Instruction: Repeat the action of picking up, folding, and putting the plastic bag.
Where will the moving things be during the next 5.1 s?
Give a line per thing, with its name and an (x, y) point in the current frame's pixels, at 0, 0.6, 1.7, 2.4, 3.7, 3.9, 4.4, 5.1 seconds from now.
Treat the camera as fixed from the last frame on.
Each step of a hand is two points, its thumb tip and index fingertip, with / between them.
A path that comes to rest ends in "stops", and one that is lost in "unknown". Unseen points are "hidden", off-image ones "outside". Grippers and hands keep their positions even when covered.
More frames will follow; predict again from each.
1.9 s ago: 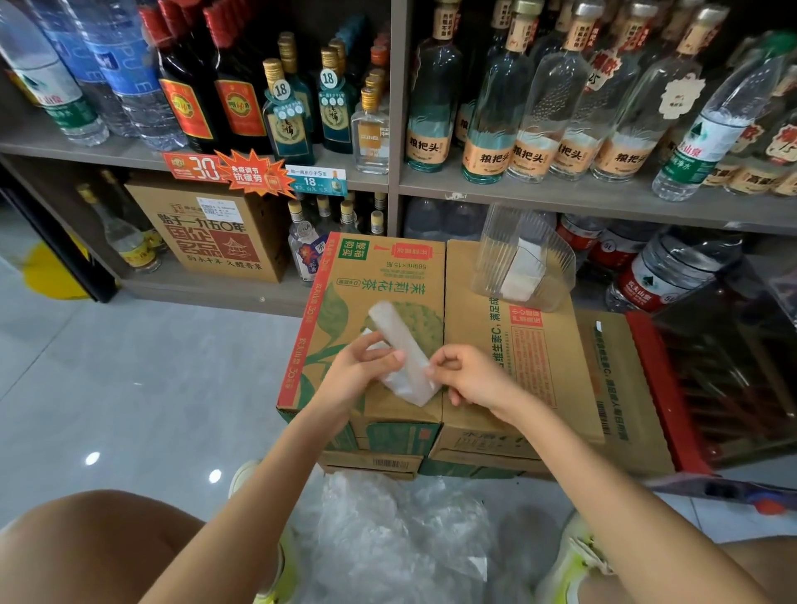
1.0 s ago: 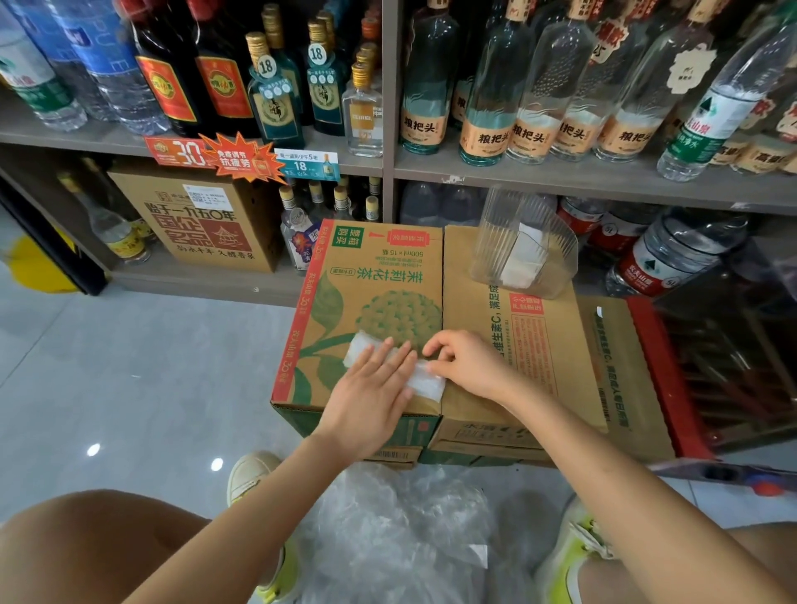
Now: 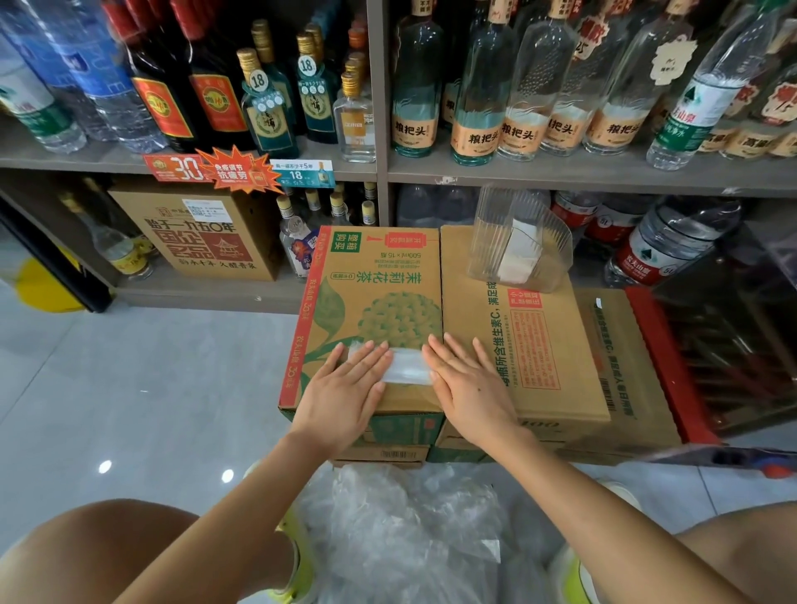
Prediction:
thin translucent plastic bag: (398, 365) (408, 358) (419, 366) (418, 348) (553, 271) (550, 227) (523, 244) (522, 258)
left hand: (379, 377)/(382, 352) (375, 382)/(367, 363) (419, 368)/(417, 351) (413, 350)/(409, 341) (494, 251)/(471, 233) (509, 209)/(473, 194) (508, 249)/(489, 206) (514, 267)/(487, 220)
right hand: (434, 366)/(424, 342) (442, 352)/(453, 370) (450, 333)/(453, 325) (422, 358)/(422, 346) (569, 271)/(567, 258) (564, 228)/(566, 215) (530, 229)/(537, 218) (522, 265)/(529, 244)

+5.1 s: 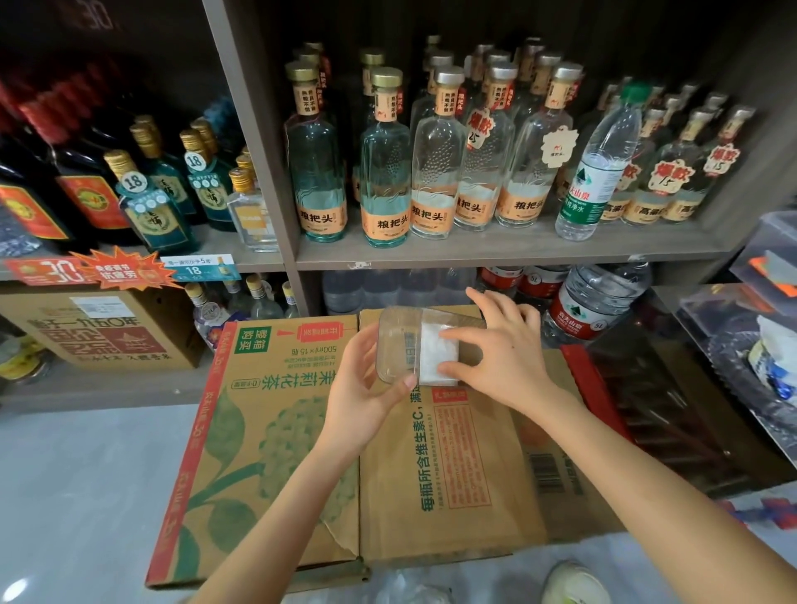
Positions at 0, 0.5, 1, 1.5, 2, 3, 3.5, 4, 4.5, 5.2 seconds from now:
clear plastic container: (426, 346) (424, 347) (436, 334) stops
left hand: (420, 376)/(387, 325) (422, 382)/(389, 327) (419, 330)/(384, 296) (288, 456)/(273, 433) (234, 512)/(227, 477) outside/(290, 562) (252, 549)/(248, 571) (154, 520)/(143, 555) (188, 545)/(220, 555) (250, 582)/(245, 584)
right hand: (435, 364)/(443, 336) (423, 368)/(429, 330) (474, 348)/(481, 327) (417, 536)/(419, 521) outside outside (383, 572)/(387, 455) (407, 558)/(382, 502) (248, 577)/(248, 560) (299, 533)/(308, 488)

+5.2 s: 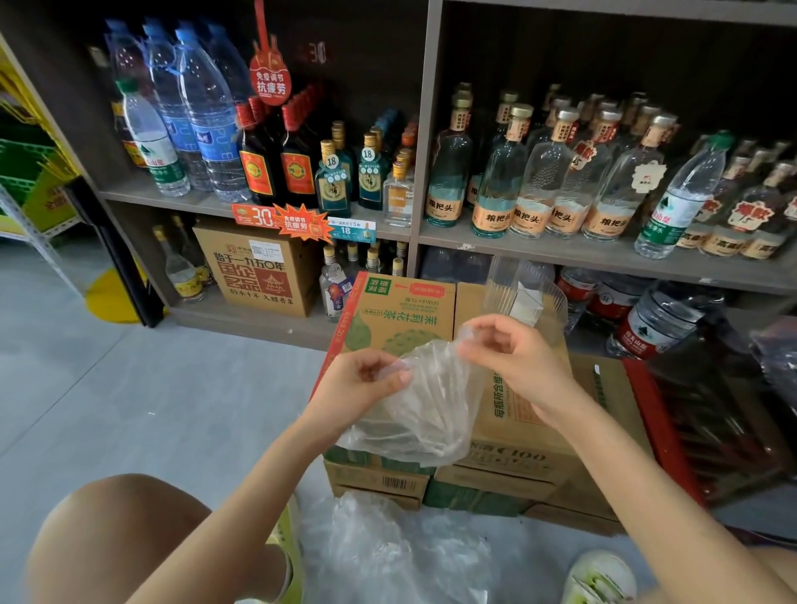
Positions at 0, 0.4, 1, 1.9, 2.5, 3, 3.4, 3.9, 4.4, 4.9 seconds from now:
thin translucent plastic bag: (421, 405) (422, 397) (424, 389) (404, 366) (406, 348) (413, 358) (414, 361) (413, 373) stops
left hand: (412, 374)/(411, 373) (378, 372)/(375, 378) (416, 312)/(419, 319) (340, 308)/(345, 321) (352, 312)/(346, 322) (387, 356)/(357, 347) (350, 368)/(354, 346) (356, 417)/(366, 386) (369, 383)/(371, 378) (379, 391)/(371, 359)
right hand: (453, 343)/(456, 328) (488, 335)/(481, 344) (440, 364)/(450, 332) (499, 357)/(501, 343) (409, 398)/(427, 372) (427, 393)/(435, 401) (489, 372)/(486, 358) (487, 420)/(496, 378) (504, 379)/(508, 398) (506, 388)/(509, 389)

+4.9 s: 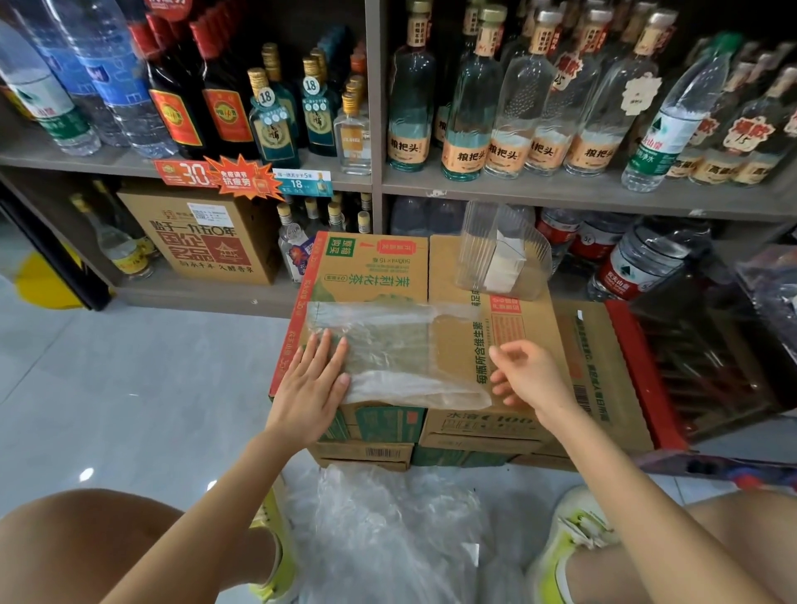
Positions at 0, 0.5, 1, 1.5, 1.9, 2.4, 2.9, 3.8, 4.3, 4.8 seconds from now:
thin translucent plastic bag: (389, 352) (386, 350) (387, 344) (387, 343) (379, 348) (373, 349) (369, 356) (381, 344) (372, 341) (397, 346)
left hand: (347, 372)/(336, 334) (351, 375)/(344, 336) (345, 365)/(346, 331) (353, 336)/(335, 307) (356, 338)/(339, 306) (337, 332)/(340, 315) (303, 363)/(329, 366) (349, 337)/(351, 321) (360, 347)/(354, 311) (362, 348)/(355, 309)
right hand: (488, 353)/(492, 353) (472, 376)/(486, 346) (497, 345)/(504, 329) (440, 357)/(444, 331) (381, 324)/(379, 299) (397, 413)/(394, 379) (411, 364)/(411, 364) (407, 317)/(405, 330) (375, 325)/(374, 305) (461, 348)/(467, 317)

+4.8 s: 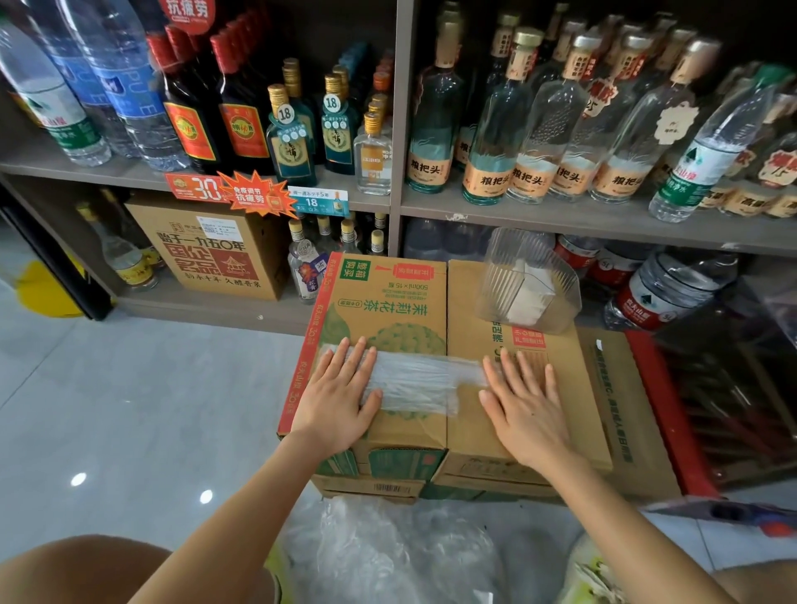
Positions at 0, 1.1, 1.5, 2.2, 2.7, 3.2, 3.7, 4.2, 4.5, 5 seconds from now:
thin translucent plastic bag: (415, 382) (407, 395) (407, 394) (410, 396) (430, 403) (423, 402) (425, 392) (413, 375) (412, 382) (401, 391)
left hand: (378, 385)/(370, 339) (352, 378)/(354, 377) (357, 388)/(359, 371) (403, 396)/(387, 353) (402, 400)/(389, 352) (437, 425)/(430, 413) (423, 401)/(420, 395) (418, 380)/(416, 380) (416, 395)/(418, 390) (353, 349)/(382, 366)
right hand: (485, 388)/(489, 351) (451, 380)/(444, 377) (448, 370)/(444, 373) (424, 398)/(422, 360) (505, 383)/(526, 362) (503, 406)/(513, 415) (511, 349)/(507, 352) (431, 377)/(444, 353) (426, 369)/(419, 370) (417, 392)/(414, 399)

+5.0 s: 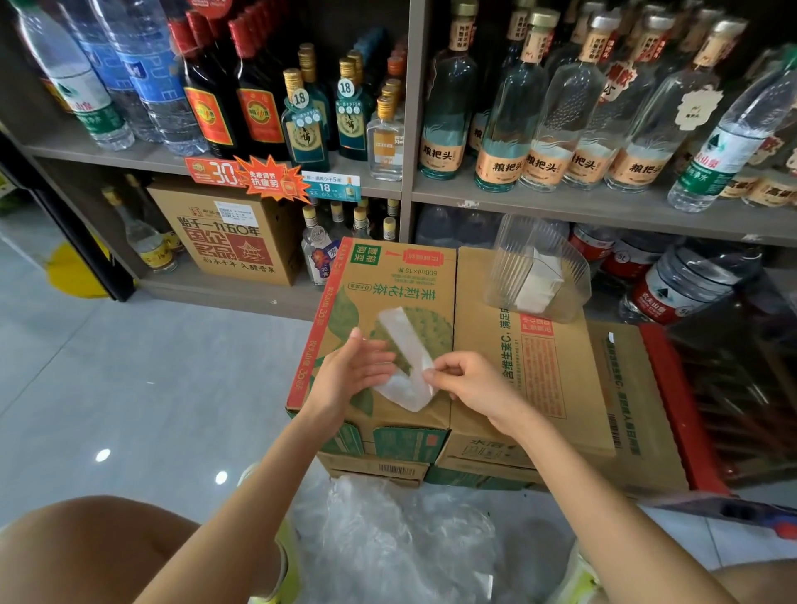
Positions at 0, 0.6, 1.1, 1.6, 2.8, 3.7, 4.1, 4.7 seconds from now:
thin translucent plastic bag: (406, 371) (390, 375) (385, 374) (389, 373) (398, 376) (417, 386) (433, 370) (434, 361)
left hand: (361, 329)/(388, 347) (370, 338)/(361, 326) (361, 332)/(349, 323) (394, 391)/(393, 367) (373, 380)/(376, 356) (418, 363)/(416, 340) (428, 374)/(432, 359) (418, 372)/(419, 353)
right hand: (422, 373)/(419, 380) (404, 379)/(415, 377) (401, 373)/(413, 363) (424, 360)/(426, 347) (431, 372)/(437, 355) (452, 362)/(463, 362) (458, 342)/(466, 323) (445, 359)/(445, 341)

